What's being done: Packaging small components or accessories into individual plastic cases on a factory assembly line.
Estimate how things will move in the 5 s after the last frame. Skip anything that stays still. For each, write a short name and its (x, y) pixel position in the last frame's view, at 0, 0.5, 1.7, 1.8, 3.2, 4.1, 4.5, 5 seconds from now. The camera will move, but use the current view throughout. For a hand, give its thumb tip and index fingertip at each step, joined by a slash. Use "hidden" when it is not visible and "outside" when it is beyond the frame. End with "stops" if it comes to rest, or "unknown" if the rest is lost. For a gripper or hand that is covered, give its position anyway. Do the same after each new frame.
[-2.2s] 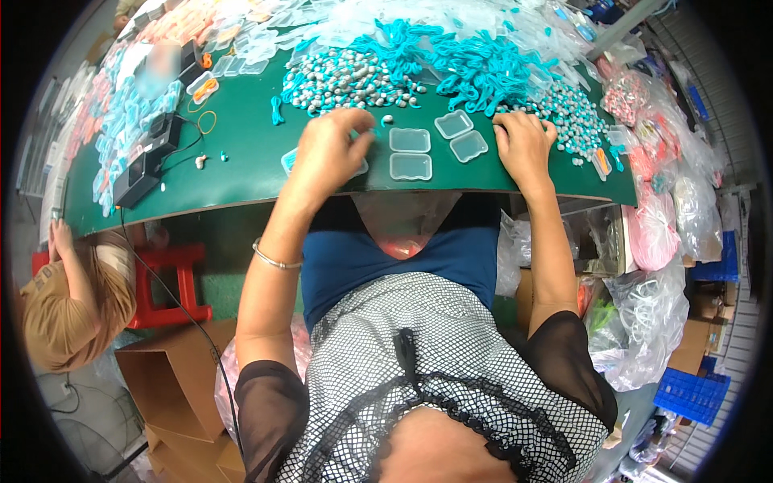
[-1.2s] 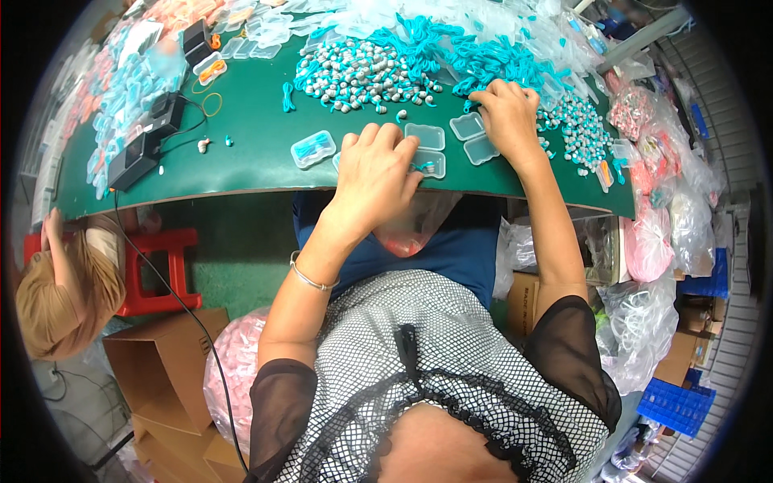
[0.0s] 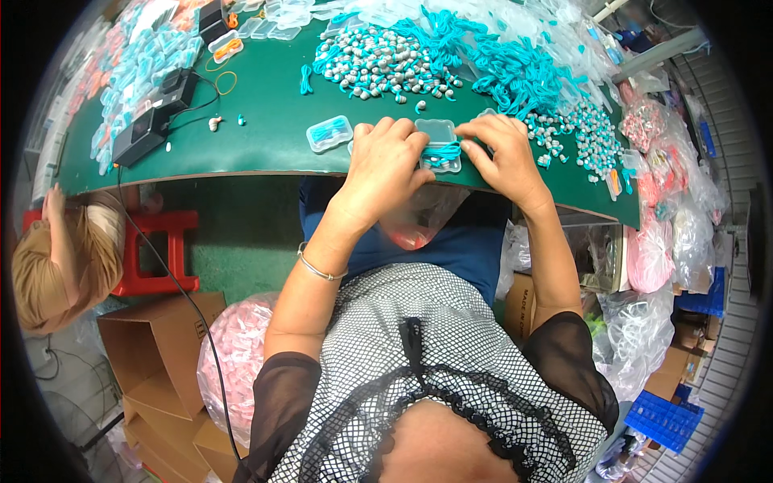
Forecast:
clear plastic case: (438, 146) (439, 146) (442, 158) (442, 159) (426, 161) (380, 143) stops
bundled turquoise cord: (441, 153) (441, 155) (441, 159) (441, 160) hidden hidden hidden (374, 144)
grey and turquoise earplug: hidden hidden hidden hidden hidden (542, 160) (518, 159) (483, 159)
left hand: (426, 176)/(424, 146) (427, 176)/(424, 147) (427, 174)/(420, 156) (427, 176)/(423, 160) (406, 166)/(409, 145) (421, 121)/(421, 117) (420, 126)/(421, 120) (464, 165)/(462, 159)
right hand: (466, 145)/(460, 134) (461, 163)/(457, 147) (457, 154)/(460, 143) (458, 156)/(459, 146) (431, 168)/(429, 150) (541, 161)/(544, 153) (531, 162)/(532, 154) (490, 158)/(489, 141)

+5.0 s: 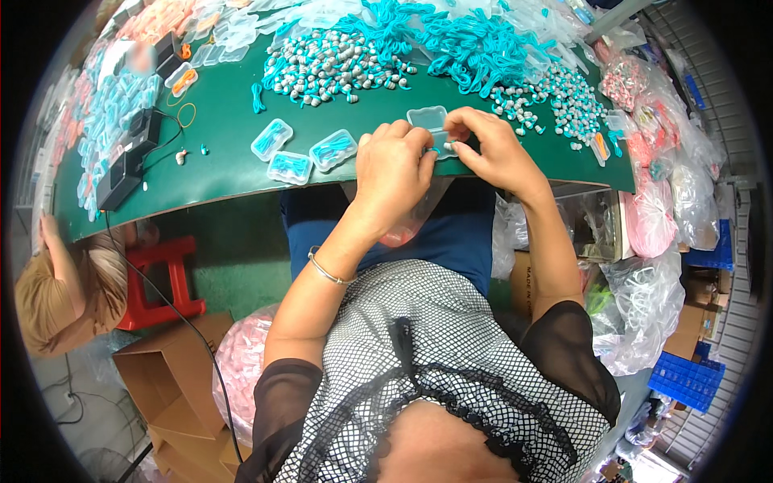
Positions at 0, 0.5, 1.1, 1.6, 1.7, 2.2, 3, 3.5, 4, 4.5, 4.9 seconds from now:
clear plastic case: (333, 150) (333, 150) (333, 150) (333, 150) (333, 150) (333, 150) (333, 150) (331, 135) (268, 146) (264, 131) (254, 129)
clear plastic case: (432, 130) (423, 127) (423, 133) (424, 132) (426, 135) (425, 144) (425, 149) (335, 154) (270, 161) (264, 151) (253, 152)
bundled turquoise cord: hidden hidden (463, 100) (433, 141) (433, 142) (430, 147) hidden hidden hidden hidden hidden
left hand: (430, 154)/(427, 148) (434, 158)/(423, 138) (430, 168)/(420, 133) (429, 168)/(419, 135) (428, 167)/(419, 134) (424, 164)/(413, 110) (424, 161)/(413, 146) (333, 146)/(327, 123) (299, 162)/(273, 122) (284, 161)/(261, 122) (271, 159)/(250, 121)
right hand: (457, 142)/(452, 124) (453, 126)/(435, 111) (453, 106)/(452, 93) (444, 132)/(441, 119) (444, 120)/(439, 104) (451, 138)/(448, 125) (438, 154)/(434, 139) (353, 159)/(335, 109) (285, 150)/(266, 115) (324, 22)/(307, 4) (339, 13)/outside

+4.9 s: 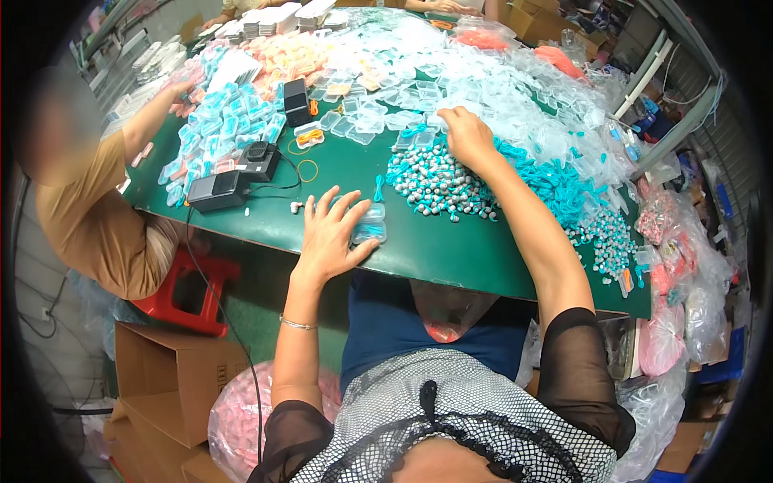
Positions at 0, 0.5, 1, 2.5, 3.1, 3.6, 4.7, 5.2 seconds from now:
clear plastic case: (437, 121) (496, 208) (492, 249) (499, 253) (499, 253) (497, 250) (484, 254) (483, 254)
grey and turquoise earplug: hidden hidden hidden (555, 271) (505, 264) (486, 266) stops
left hand: (373, 241)/(365, 203) (366, 203)/(361, 188) (423, 213)/(423, 204) (476, 257)/(475, 250) (487, 260)/(486, 253) (485, 272)/(490, 246) (472, 277)/(473, 250) (473, 276)/(472, 250)
right hand: (451, 131)/(441, 114) (511, 223)/(508, 203) (491, 272)/(496, 247) (555, 274)/(559, 267) (512, 270)/(512, 254) (512, 256)/(504, 246) (507, 254)/(499, 244) (503, 251)/(495, 235)

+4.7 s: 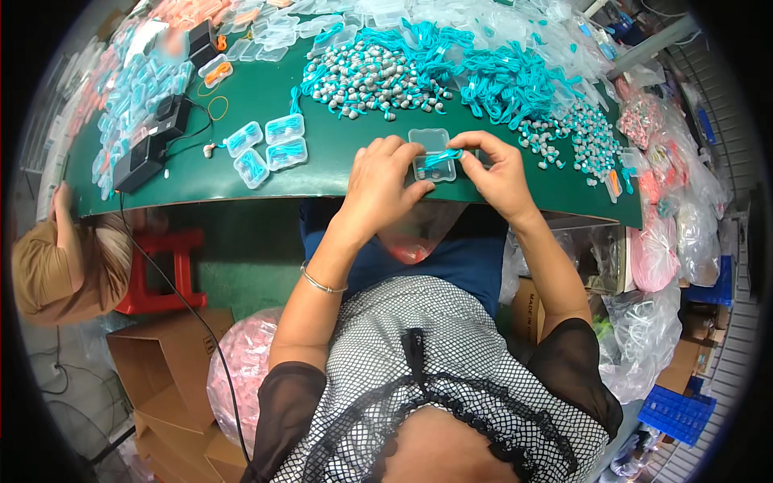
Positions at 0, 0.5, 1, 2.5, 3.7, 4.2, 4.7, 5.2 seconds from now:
clear plastic case: (431, 155) (430, 155) (434, 169) (335, 164) stops
clear plastic case: (481, 168) (481, 168) (481, 168) (481, 168) (460, 163) (465, 164) (461, 166) (459, 168)
bundled turquoise cord: (440, 157) (433, 162) (432, 171) hidden (335, 162) stops
bundled turquoise cord: hidden hidden hidden hidden hidden (479, 126) (468, 162) (459, 176)
grey and turquoise earplug: hidden hidden hidden (529, 144) (467, 182) stops
left hand: (425, 186)/(420, 153) (426, 184)/(419, 153) (427, 188)/(429, 147) (398, 137)/(400, 130) (454, 192)/(452, 169) (457, 194)/(457, 161) (454, 196)/(454, 160) (451, 201)/(451, 166)
right hand: (463, 154)/(452, 142) (457, 150)/(445, 132) (450, 175)/(445, 153) (531, 146)/(532, 139) (488, 156)/(486, 148) (488, 133)/(492, 130) (488, 170)/(487, 160) (479, 178)/(476, 168)

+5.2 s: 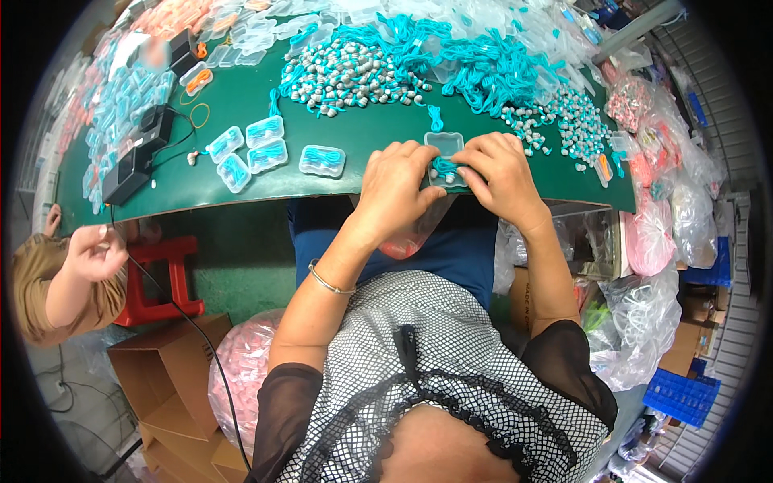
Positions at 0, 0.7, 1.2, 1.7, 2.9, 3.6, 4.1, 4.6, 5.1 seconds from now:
clear plastic case: (444, 158) (449, 169) (415, 165) (348, 142) stops
clear plastic case: hidden hidden hidden hidden (285, 35) (316, 26) (411, 124) (430, 159) (447, 158)
clear plastic case: hidden hidden hidden hidden hidden hidden (445, 108) (490, 138) (487, 134)
bundled turquoise cord: (444, 167) (449, 170) (400, 154) (349, 139) (344, 144) stops
left hand: (438, 193)/(436, 157) (441, 185)/(439, 155) (411, 176)/(401, 159) (339, 156)/(337, 135) (289, 52)/(280, 30) (330, 38)/(333, 29) (393, 107)/(411, 117) (416, 143)/(416, 140) (442, 162)/(431, 149)
right hand: (465, 167)/(461, 158) (460, 181)/(458, 161) (425, 172)/(418, 154) (427, 123)/(424, 102) (429, 135)/(423, 119) (428, 128)/(430, 99) (431, 135)/(450, 108) (486, 150)/(498, 138) (455, 177)/(459, 156)

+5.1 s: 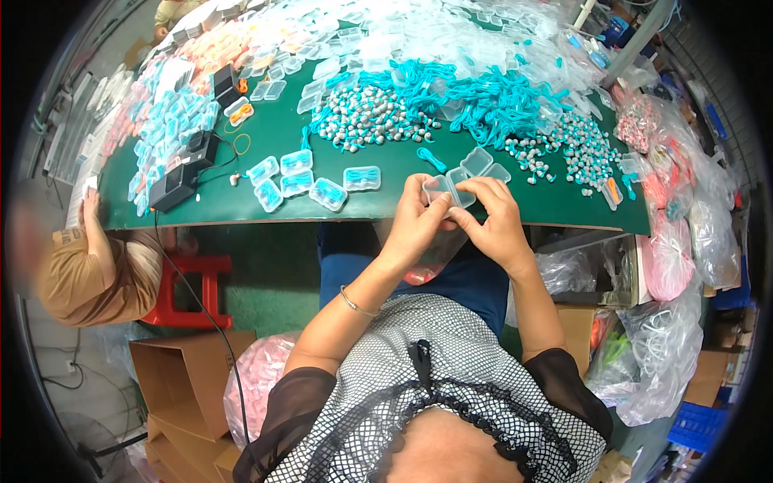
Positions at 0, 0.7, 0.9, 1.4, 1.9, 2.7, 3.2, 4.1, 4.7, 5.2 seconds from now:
clear plastic case: (448, 188) (441, 186) (439, 188) (443, 185) (443, 185) (443, 185) (443, 185) (430, 190) stops
bundled turquoise cord: (431, 158) (431, 158) (431, 158) (431, 158) (431, 158) (431, 158) (431, 158) (436, 176) (430, 199) (435, 198)
grey and turquoise earplug: hidden hidden hidden hidden (355, 146) (419, 194) (440, 202) (426, 208) hidden hidden
left hand: (447, 193)/(439, 182) (138, 133)/(118, 131) (89, 178)/(64, 181) (332, 151)/(335, 139) (353, 144)/(345, 144) (413, 198)/(414, 188) (435, 206)/(435, 195) (429, 220)/(422, 187) (430, 220)/(421, 187) (432, 217)/(420, 177)
right hand: (458, 206)/(461, 187) (452, 190)/(444, 180) (453, 188)/(444, 174) (478, 190)/(471, 180) (497, 191)/(493, 183) (528, 182)/(531, 178) (460, 207)/(459, 202) (454, 179)/(453, 171) (449, 198)/(439, 190) (446, 175)/(443, 164)

